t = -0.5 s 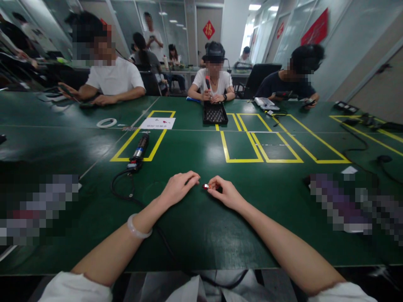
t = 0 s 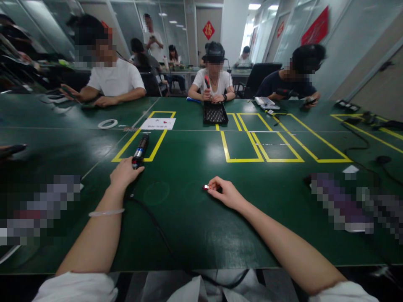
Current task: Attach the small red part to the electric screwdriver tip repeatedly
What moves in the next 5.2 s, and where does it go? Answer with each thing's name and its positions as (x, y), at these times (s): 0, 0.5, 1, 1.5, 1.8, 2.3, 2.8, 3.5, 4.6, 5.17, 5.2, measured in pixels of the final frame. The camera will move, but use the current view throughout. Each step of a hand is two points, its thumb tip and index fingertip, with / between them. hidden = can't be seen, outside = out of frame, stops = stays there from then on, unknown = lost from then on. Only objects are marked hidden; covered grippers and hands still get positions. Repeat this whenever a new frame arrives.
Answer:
black and blue corded electric screwdriver: (140, 151) (162, 155) (204, 168) (205, 170) (207, 168) (185, 157) (139, 151) stops
small red part: (206, 188) (204, 188) (206, 185) (206, 187) (204, 185) hidden hidden (177, 167) (204, 188) stops
left hand: (145, 166)/(136, 160) (167, 171)/(159, 161) (202, 190)/(201, 174) (206, 191)/(204, 174) (207, 187)/(204, 172) (184, 175)/(180, 160) (141, 163)/(134, 155) (176, 169)/(177, 167) (204, 190)/(204, 188) stops

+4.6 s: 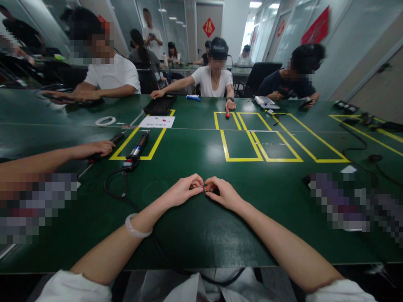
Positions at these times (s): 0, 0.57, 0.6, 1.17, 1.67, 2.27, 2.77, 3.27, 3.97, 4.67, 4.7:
black and blue corded electric screwdriver: (136, 150) (136, 150) (136, 150) (136, 150) (137, 150) (172, 157) (207, 172) (207, 173) (190, 158) (131, 148) (131, 148)
left hand: (204, 189)/(204, 187) (205, 190)/(205, 187) (205, 190)/(205, 187) (150, 161)/(140, 149) (140, 167)/(132, 156) (176, 176)/(172, 162) (202, 195)/(205, 177) (205, 194)/(207, 175) (187, 176)/(185, 161) (135, 160)/(124, 153) (135, 160)/(124, 153)

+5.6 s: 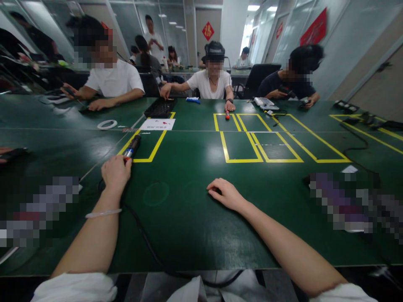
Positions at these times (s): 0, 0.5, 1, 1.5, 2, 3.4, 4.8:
left hand: (134, 160)/(129, 160) (200, 187)/(204, 178) (204, 195)/(207, 185) (204, 193)/(205, 187) (203, 191)/(204, 188) (203, 188)/(203, 187) (135, 165)/(126, 157)
right hand: (210, 192)/(208, 192) (206, 195)/(203, 183) (206, 192)/(205, 189) stops

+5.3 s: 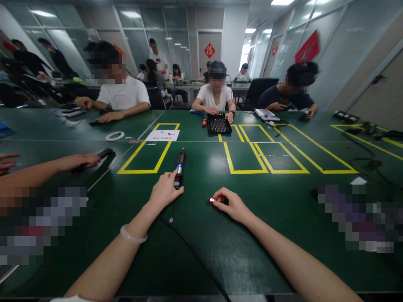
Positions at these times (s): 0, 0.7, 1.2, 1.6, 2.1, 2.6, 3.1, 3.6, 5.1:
black and blue corded electric screwdriver: (180, 169) (211, 180) (212, 181) (211, 181) (213, 179) (191, 169) (142, 162) (135, 162) (136, 166)
left hand: (182, 187)/(178, 171) (208, 204)/(209, 184) (209, 204)/(210, 185) (213, 203)/(210, 183) (209, 200)/(210, 182) (190, 185)/(187, 171) (144, 173)/(136, 167) (138, 173)/(131, 174) (214, 203)/(215, 200)

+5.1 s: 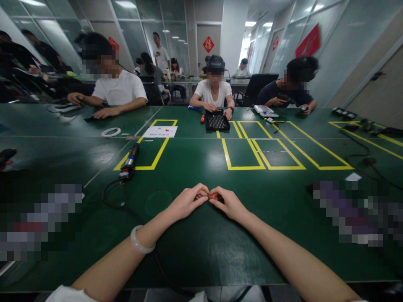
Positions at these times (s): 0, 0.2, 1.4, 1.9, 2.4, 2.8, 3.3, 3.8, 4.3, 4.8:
black and blue corded electric screwdriver: (129, 162) (129, 162) (128, 161) (145, 161) (200, 176) (211, 181) (212, 177) (185, 163) (141, 158) (139, 159)
left hand: (209, 198)/(210, 196) (210, 201)/(212, 195) (135, 172)/(124, 169) (154, 173)/(144, 168) (198, 195)/(198, 176) (208, 203)/(209, 182) (210, 199)/(210, 180) (184, 179)/(180, 166) (143, 171)/(135, 163) (139, 172)/(134, 171)

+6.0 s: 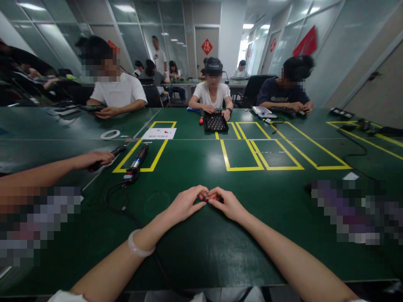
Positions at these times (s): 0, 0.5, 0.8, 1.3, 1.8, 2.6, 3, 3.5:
black and blue corded electric screwdriver: (137, 163) (137, 163) (137, 163) (137, 163) (137, 161) (195, 176) (206, 181) (206, 182)
left hand: (206, 204)/(209, 196) (206, 199)/(207, 198) (207, 201)/(205, 201) (152, 170)/(146, 162) (142, 174)/(134, 168) (197, 195)/(195, 179) (206, 201)/(206, 184) (205, 201)/(206, 184)

